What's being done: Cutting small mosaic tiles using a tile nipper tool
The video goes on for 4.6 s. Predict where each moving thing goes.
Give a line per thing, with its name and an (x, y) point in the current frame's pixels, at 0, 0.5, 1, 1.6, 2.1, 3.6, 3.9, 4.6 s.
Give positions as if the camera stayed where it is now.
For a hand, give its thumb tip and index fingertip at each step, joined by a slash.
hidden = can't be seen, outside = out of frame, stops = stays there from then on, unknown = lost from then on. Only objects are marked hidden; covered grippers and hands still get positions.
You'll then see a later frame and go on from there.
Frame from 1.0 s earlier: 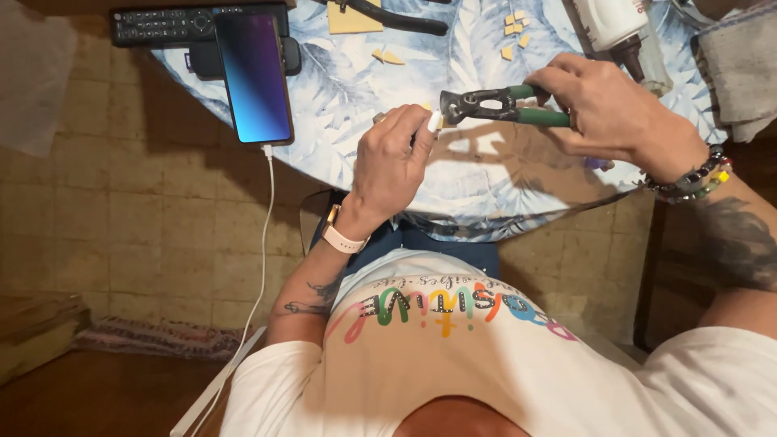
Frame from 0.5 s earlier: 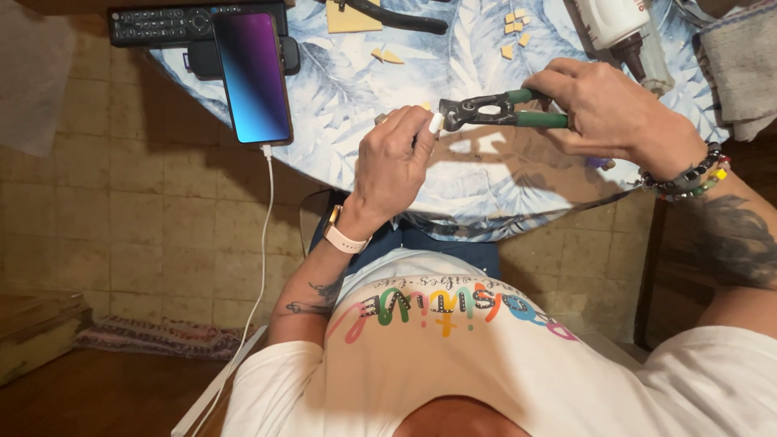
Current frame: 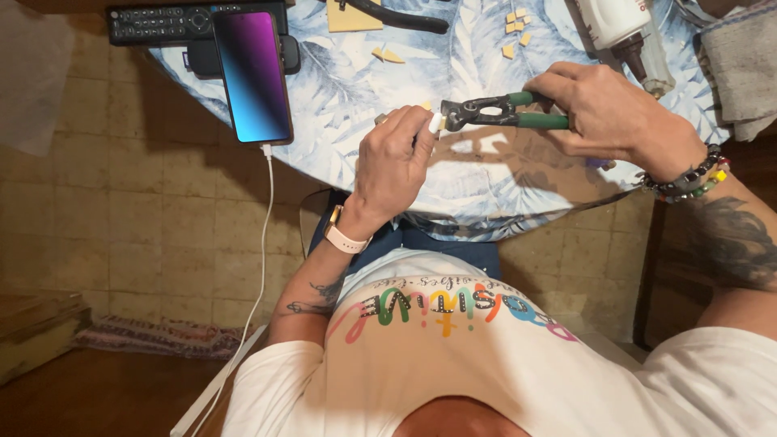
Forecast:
green-handled tile nippers: (497, 110) (498, 112) (503, 103) (674, 101) (634, 113) (563, 148) (592, 116) (566, 97)
small yellow tile piece: (430, 110) (431, 112) (444, 113) (477, 92) (499, 78) stops
left hand: (428, 125)/(429, 128) (431, 124)/(431, 130) (433, 115)/(430, 124) (509, 84)/(499, 71) (422, 113)/(422, 104) (470, 75)/(483, 66) unknown
right hand: (546, 121)/(529, 91) (550, 119)/(533, 96) (537, 115)/(537, 88) (616, 147)/(597, 132) (573, 152)/(555, 139) (530, 165)/(523, 150) (544, 153)/(533, 139) (518, 146)/(513, 132)

